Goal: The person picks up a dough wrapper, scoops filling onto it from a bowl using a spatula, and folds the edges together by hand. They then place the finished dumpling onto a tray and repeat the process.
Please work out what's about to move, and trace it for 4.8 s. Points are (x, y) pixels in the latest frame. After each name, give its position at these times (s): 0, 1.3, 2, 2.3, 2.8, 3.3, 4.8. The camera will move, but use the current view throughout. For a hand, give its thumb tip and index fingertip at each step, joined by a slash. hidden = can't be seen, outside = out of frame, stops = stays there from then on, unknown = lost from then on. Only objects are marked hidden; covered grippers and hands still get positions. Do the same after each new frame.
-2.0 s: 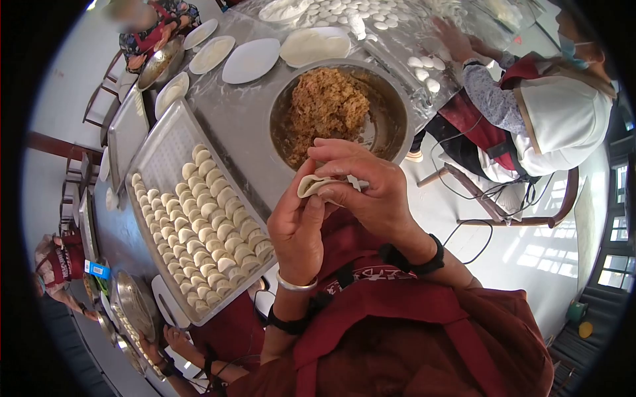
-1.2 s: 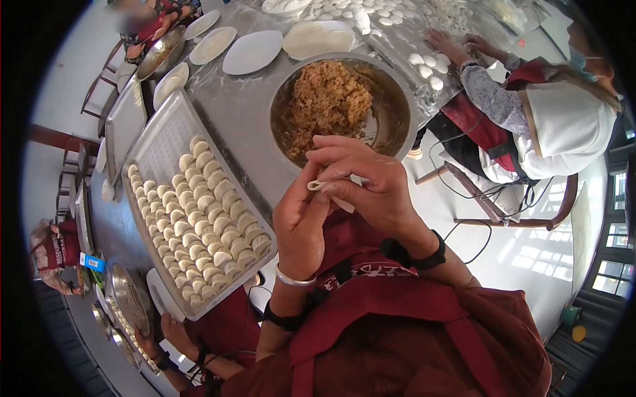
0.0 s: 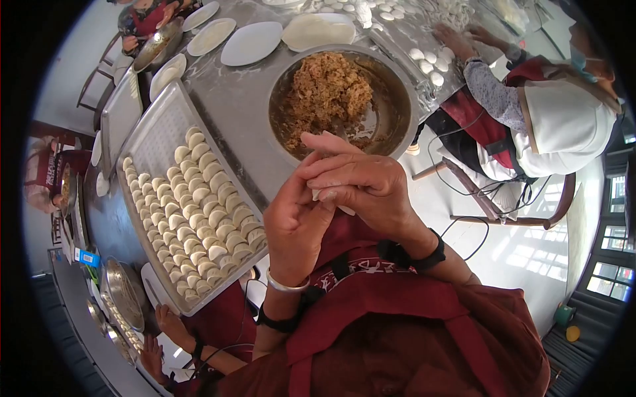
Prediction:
crescent-shaped dumpling: (328, 197) (303, 180) (289, 183) (291, 189) (283, 210) (279, 238) (287, 212)
left hand: (335, 192)/(320, 154) (289, 187)/(298, 149) (271, 192)/(284, 150) (272, 195)/(286, 156) (261, 202)/(284, 181) (259, 214)/(287, 200) (261, 211)/(291, 184)
right hand: (323, 202)/(314, 183) (303, 179)/(292, 142) (301, 167)/(288, 157) (301, 176)/(288, 163) (284, 203)/(274, 191) (274, 239)/(268, 222) (286, 201)/(277, 193)

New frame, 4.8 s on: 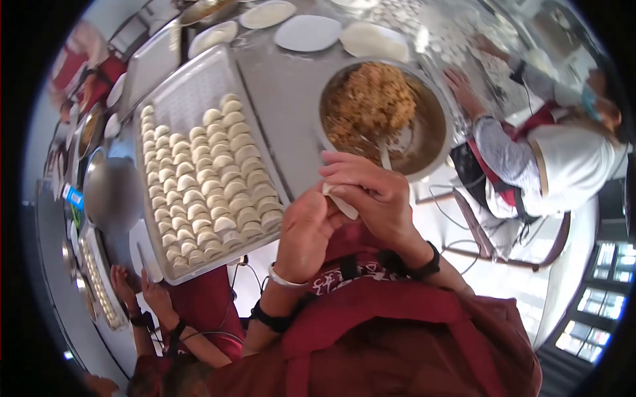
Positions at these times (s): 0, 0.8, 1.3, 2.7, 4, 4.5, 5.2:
crescent-shaped dumpling: (338, 198) (358, 221) hidden hidden (335, 237) (309, 215) (312, 214)
left hand: (316, 191)/(345, 174) (325, 194)/(359, 192) (352, 191)/(374, 182) (403, 185)/(417, 174) (292, 264)/(326, 209) (252, 219)/(303, 187) (261, 216)/(304, 188)
right hand: (339, 188)/(333, 178) (349, 202)/(347, 195) (359, 200)/(352, 183) (409, 198)/(413, 176) (365, 255)/(363, 215) (339, 229)/(342, 191) (343, 224)/(341, 194)

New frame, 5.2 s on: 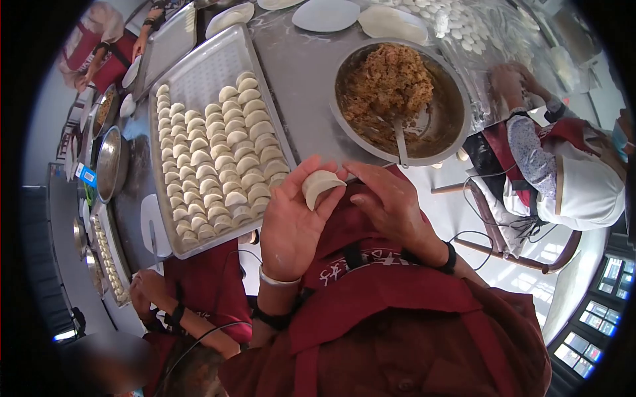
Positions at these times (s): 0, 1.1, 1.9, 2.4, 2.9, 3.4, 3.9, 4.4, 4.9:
crescent-shaped dumpling: (321, 185) (189, 101) (236, 70) (244, 69) stops
left hand: (268, 184)/(315, 159) (186, 100)/(188, 88) (233, 69)/(235, 62) (240, 68)/(243, 63) (236, 69)/(243, 59) (236, 72)/(245, 62) (230, 69)/(243, 59) (222, 90)/(224, 84) (223, 93)/(228, 86)
right hand: (354, 200)/(352, 167) (329, 159)/(321, 147) stops

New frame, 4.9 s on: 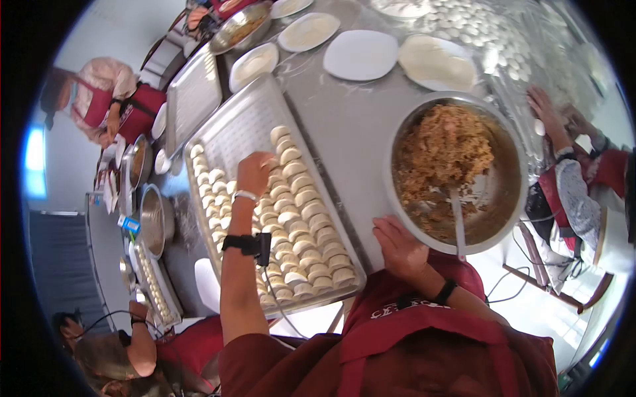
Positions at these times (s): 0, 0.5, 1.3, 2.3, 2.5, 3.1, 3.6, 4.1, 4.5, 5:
steel bowl of filling: (457, 172) (457, 172) (457, 172) (460, 173) (459, 173) (442, 161) (375, 124) (371, 119) stops
white plate: (439, 65) (439, 65) (439, 65) (439, 65) (439, 65) (439, 65) (439, 65) (439, 65) (446, 72) (477, 167)
stack of dough wrappers: (436, 64) (436, 64) (436, 64) (436, 64) (436, 64) (436, 64) (436, 64) (436, 64) (442, 72) (472, 167)
left hand: (265, 165)/(269, 156) (296, 217)/(295, 199) (414, 246)/(415, 241) (417, 238)/(415, 238) (417, 238)/(413, 237) (420, 237)/(416, 237) (420, 233)/(418, 225) (420, 232)/(422, 223) (421, 232)/(421, 225) (417, 236)/(417, 225)
right hand: (386, 244)/(379, 231) (390, 251)/(385, 238) (527, 235)/(508, 223) (510, 216)/(501, 218) (508, 214)/(500, 220) (493, 199)/(487, 209) (430, 156)/(420, 163) (455, 90)/(451, 96) (465, 99)/(463, 98) (495, 203)/(493, 200)

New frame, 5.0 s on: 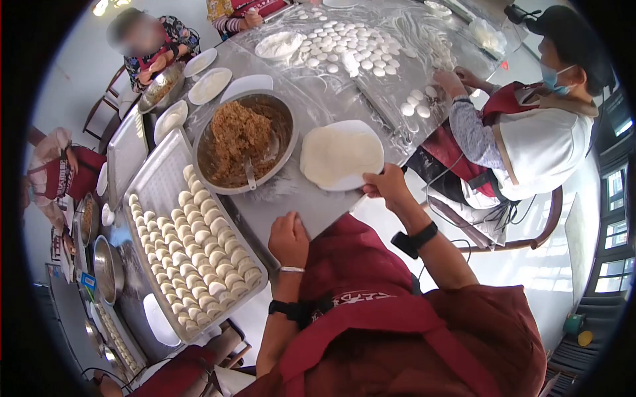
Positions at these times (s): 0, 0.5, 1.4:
white plate: (345, 155) (304, 209) (356, 173)
stack of dough wrappers: (340, 156) (302, 209) (271, 213)
left hand: (297, 221)/(293, 212) (323, 219)/(315, 192) (302, 240)/(291, 221)
right hand: (364, 176)/(365, 175) (332, 223)/(334, 217) (386, 184)/(387, 187)

